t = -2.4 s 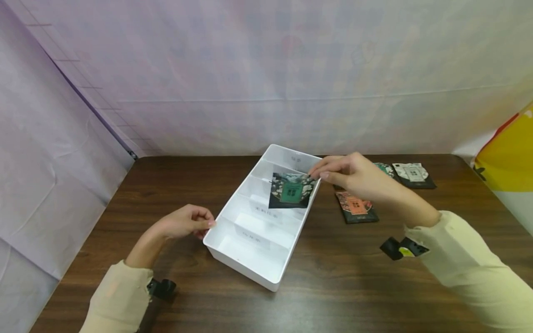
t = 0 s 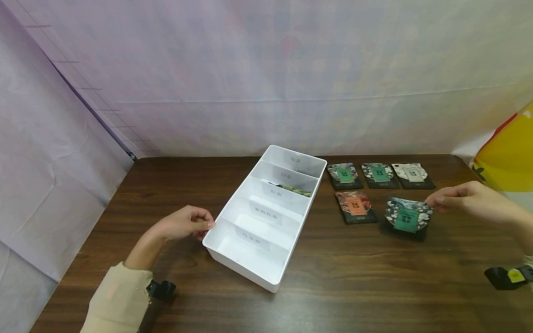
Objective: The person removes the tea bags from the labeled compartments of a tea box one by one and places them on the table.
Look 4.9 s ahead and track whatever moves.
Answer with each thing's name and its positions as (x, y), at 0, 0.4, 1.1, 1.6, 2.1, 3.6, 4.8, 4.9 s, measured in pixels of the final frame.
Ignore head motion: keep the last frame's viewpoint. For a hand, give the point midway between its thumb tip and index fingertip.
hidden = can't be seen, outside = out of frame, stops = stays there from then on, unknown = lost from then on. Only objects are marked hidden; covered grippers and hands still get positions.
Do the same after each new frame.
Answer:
teal-label floral tea bag: (407, 218) (408, 216) (402, 211) (399, 213) (398, 213) (392, 205) stops
right hand: (433, 197) (434, 198) (422, 194) (418, 199) (411, 211) (404, 196) (374, 175) (371, 175)

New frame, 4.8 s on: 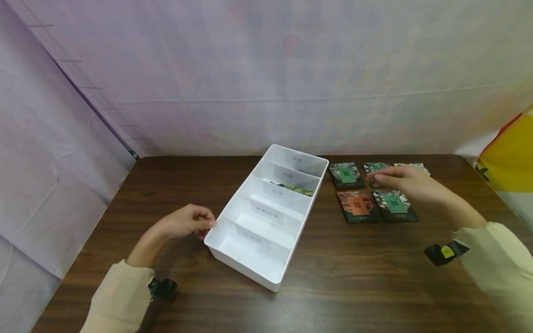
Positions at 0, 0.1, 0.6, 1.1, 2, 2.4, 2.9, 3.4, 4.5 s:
right hand: (377, 175) (373, 175) (353, 174) (329, 178) (313, 192) (314, 184) (306, 187) (304, 186) (301, 187)

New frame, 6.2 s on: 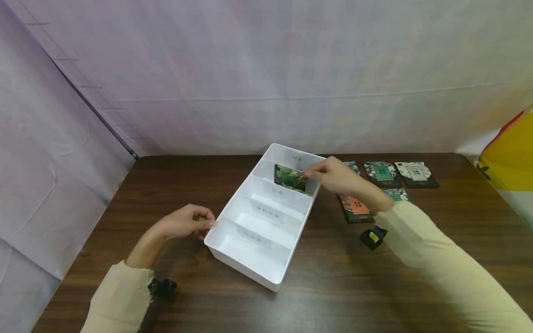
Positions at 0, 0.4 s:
right hand: (312, 174) (317, 164)

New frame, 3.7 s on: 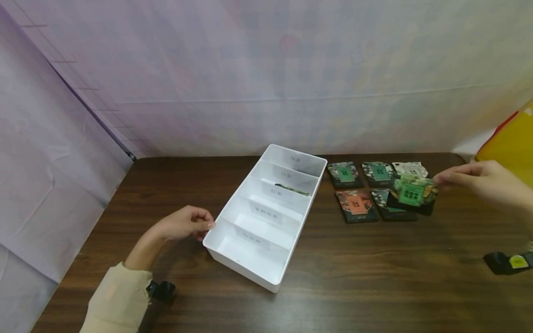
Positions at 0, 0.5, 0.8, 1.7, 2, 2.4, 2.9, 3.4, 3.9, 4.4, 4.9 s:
green and yellow tea bag: (412, 195) (430, 203) (439, 210) (437, 208) (436, 208) (435, 207) (433, 207) stops
right hand: (441, 175) (456, 181) (465, 188) unknown

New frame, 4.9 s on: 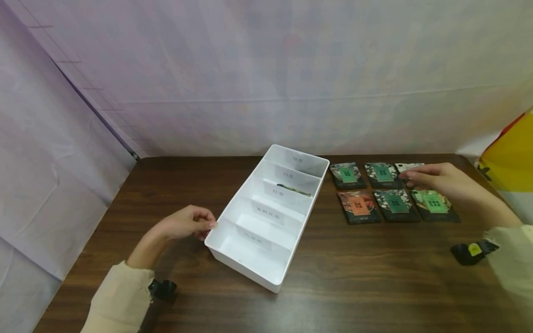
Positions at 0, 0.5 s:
right hand: (410, 171) (390, 168)

